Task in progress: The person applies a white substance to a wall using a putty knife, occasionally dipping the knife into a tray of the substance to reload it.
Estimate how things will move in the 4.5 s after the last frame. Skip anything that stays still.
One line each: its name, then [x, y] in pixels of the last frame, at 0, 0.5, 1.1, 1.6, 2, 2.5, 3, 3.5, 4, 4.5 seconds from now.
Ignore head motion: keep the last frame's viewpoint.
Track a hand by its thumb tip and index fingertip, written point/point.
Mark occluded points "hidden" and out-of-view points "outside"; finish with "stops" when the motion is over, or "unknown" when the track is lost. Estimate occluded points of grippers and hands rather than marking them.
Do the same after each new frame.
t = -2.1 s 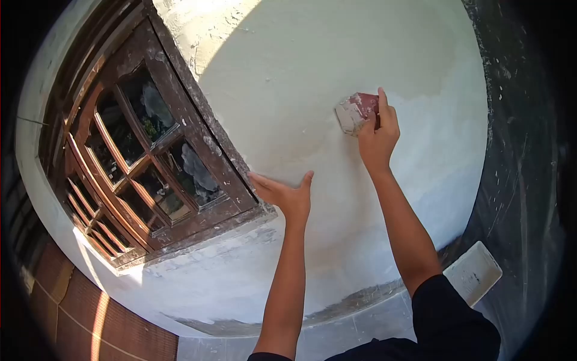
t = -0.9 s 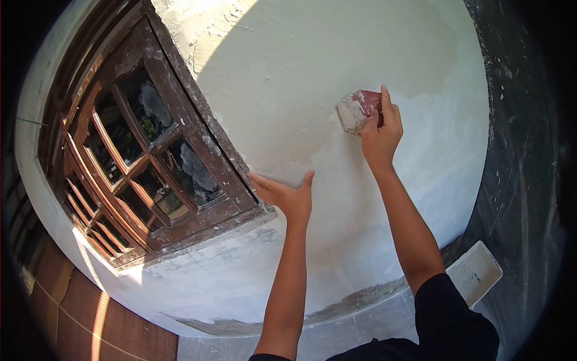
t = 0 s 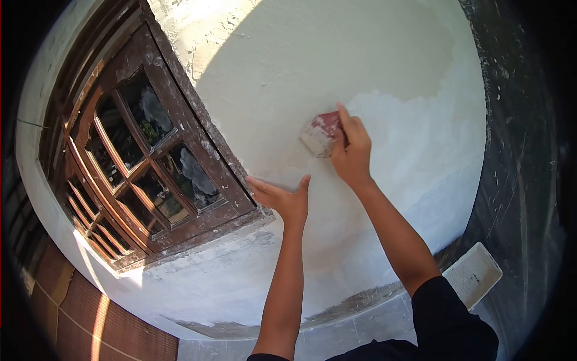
red plastic putty knife: [321, 134] [346, 119] [328, 113] [351, 111] [331, 127] [342, 125] [326, 143] [335, 137] [345, 128] [357, 118]
right hand: [341, 131]/[338, 104] [357, 122]/[361, 94] [345, 114]/[343, 87] [365, 113]/[373, 87] [351, 128]/[352, 99] [359, 124]/[357, 98] [349, 137]/[340, 112] [358, 133]/[356, 107] [369, 129]/[375, 101] [373, 119]/[377, 95]

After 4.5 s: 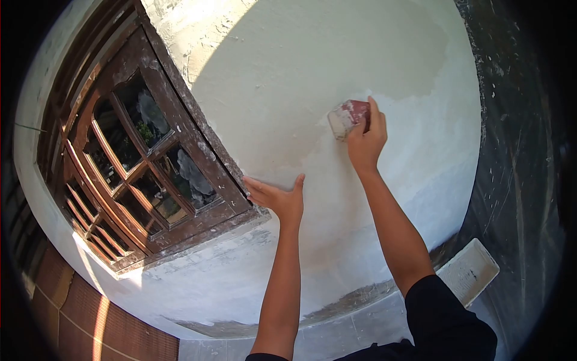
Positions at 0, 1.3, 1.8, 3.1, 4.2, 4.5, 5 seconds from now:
red plastic putty knife: [349, 119] [444, 201] [475, 238] [479, 273] [473, 256] [472, 257] [471, 260]
right hand: [364, 121]/[369, 97] [455, 198]/[457, 190] [483, 237]/[485, 233] [486, 272]/[486, 269] [477, 255]/[475, 249] stops

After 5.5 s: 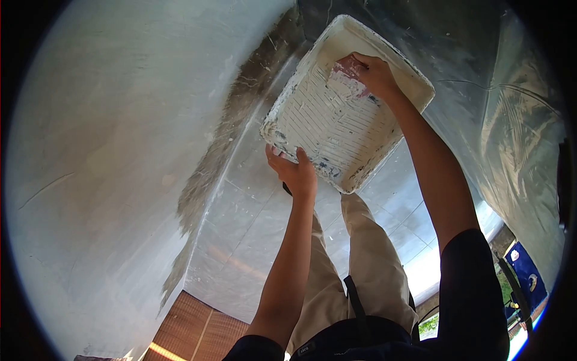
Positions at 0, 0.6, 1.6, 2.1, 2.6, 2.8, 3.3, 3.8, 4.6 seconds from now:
red plastic putty knife: [347, 76] [337, 104] hidden hidden hidden hidden hidden hidden hidden
left hand: [300, 149]/[267, 146] [285, 156]/[250, 144] unknown
right hand: [358, 66]/[350, 53] [346, 97]/[333, 86] unknown

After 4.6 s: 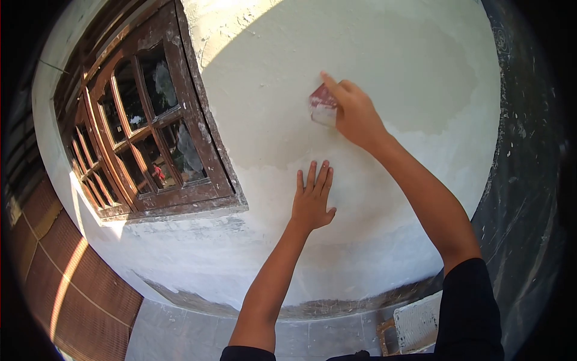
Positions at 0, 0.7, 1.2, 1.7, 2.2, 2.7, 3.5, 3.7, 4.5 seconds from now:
red plastic putty knife: [325, 105] [338, 123] [351, 109] [364, 118] [332, 132] [364, 118] [341, 122] [349, 122] [371, 115]
right hand: [336, 111]/[313, 86] [366, 114]/[359, 82] [370, 116]/[382, 89] [379, 125]/[389, 98] [347, 132]/[339, 107] [376, 125]/[388, 96] [358, 126]/[357, 97] [374, 119]/[376, 90] [383, 124]/[396, 96]

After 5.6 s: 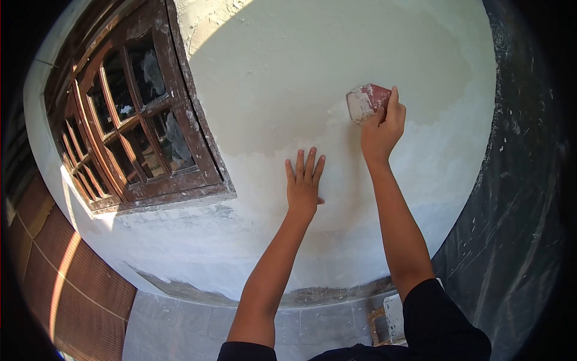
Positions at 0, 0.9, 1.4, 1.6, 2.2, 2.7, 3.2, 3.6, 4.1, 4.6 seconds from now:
red plastic putty knife: [368, 103] [382, 168] [419, 244] [428, 266] [438, 306] [437, 312] [436, 313] [435, 314] [423, 312] [421, 273]
left hand: [322, 203]/[320, 156] [347, 216]/[350, 186] [391, 268]/[398, 261] [401, 284]/[407, 277] [403, 310]/[406, 305] [402, 321]/[405, 313] [395, 323]/[392, 307] [396, 323]/[387, 309] [391, 322]/[386, 308] [388, 286]/[391, 271]
right hand: [382, 110]/[394, 86] [396, 171]/[403, 148] [429, 242]/[430, 233] [436, 266]/[437, 260] [443, 306]/[444, 300] [443, 312]/[443, 307] [441, 314]/[442, 308] [442, 313]/[442, 307] [429, 310]/[427, 307] [429, 273]/[427, 269]

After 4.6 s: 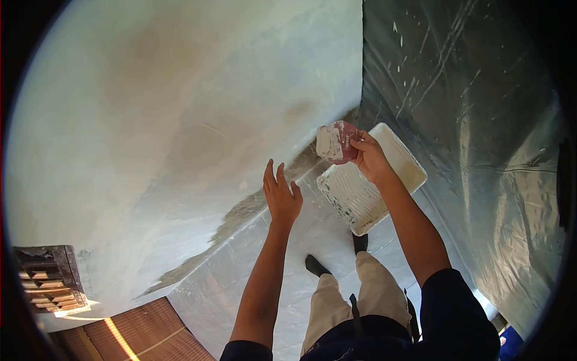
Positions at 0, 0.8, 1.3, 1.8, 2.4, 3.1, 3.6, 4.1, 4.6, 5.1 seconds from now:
red plastic putty knife: [336, 143] [78, 125] hidden [28, 154] hidden hidden hidden hidden hidden hidden
left hand: [291, 184]/[281, 164] [79, 198]/[54, 189] [72, 185]/[43, 172] [79, 189]/[47, 170] [87, 187]/[45, 168] [91, 185]/[49, 163] unknown
right hand: [351, 138]/[345, 131] [85, 127]/[81, 107] unknown

